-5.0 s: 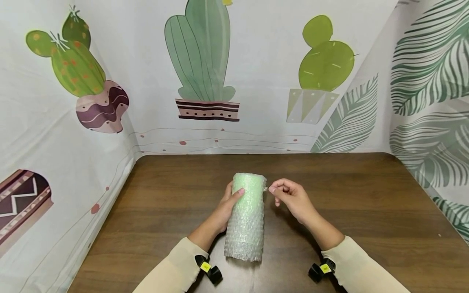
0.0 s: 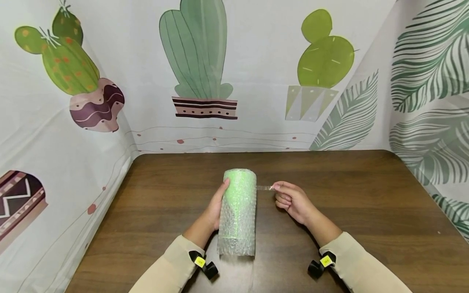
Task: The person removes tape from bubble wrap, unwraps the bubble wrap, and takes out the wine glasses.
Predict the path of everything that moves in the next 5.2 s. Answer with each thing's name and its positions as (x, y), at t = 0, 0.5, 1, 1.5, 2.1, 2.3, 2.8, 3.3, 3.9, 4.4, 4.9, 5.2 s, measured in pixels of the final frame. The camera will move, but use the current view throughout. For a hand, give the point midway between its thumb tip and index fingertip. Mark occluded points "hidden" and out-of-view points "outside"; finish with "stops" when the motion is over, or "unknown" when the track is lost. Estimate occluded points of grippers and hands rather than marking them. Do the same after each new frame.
right hand: (277, 187) (278, 189) (276, 190) (273, 191) (275, 188) (276, 187) (279, 186) (281, 185) (288, 183) (284, 184) (275, 192) (275, 192)

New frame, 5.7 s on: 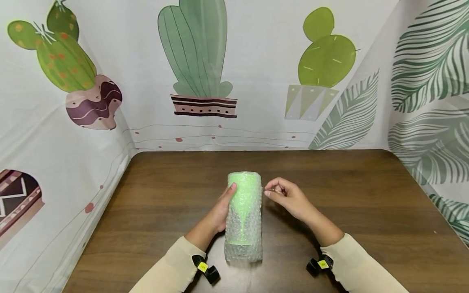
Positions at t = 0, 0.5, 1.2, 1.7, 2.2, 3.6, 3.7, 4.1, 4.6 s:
right hand: (268, 192) (268, 190) (271, 191) (269, 191) (270, 192) (276, 195) (277, 195) stops

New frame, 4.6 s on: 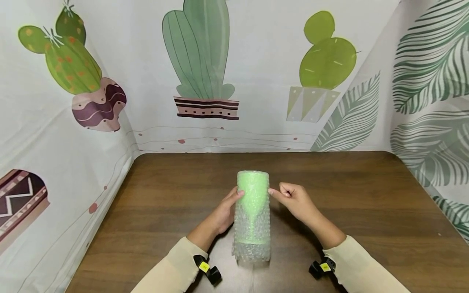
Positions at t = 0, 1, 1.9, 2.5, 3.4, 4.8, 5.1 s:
right hand: (282, 196) (273, 191) (274, 192) (272, 190) (275, 194) (279, 193) (280, 192)

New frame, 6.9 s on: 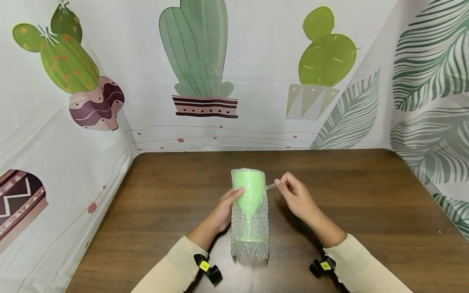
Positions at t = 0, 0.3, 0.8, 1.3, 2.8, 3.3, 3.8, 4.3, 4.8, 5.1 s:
right hand: (282, 185) (286, 187) (278, 187) (276, 190) (275, 195) (276, 196) stops

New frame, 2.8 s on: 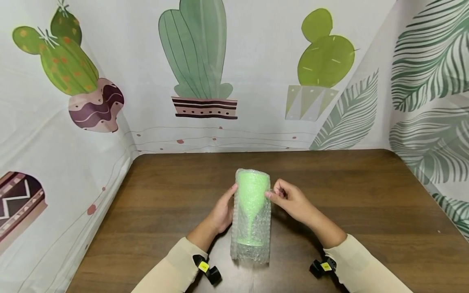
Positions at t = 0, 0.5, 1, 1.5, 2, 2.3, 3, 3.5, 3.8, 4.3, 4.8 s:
right hand: (275, 196) (275, 197) (275, 197) (276, 198) (277, 199) (278, 199) (280, 199) (282, 196) (284, 195) (286, 195) (288, 186)

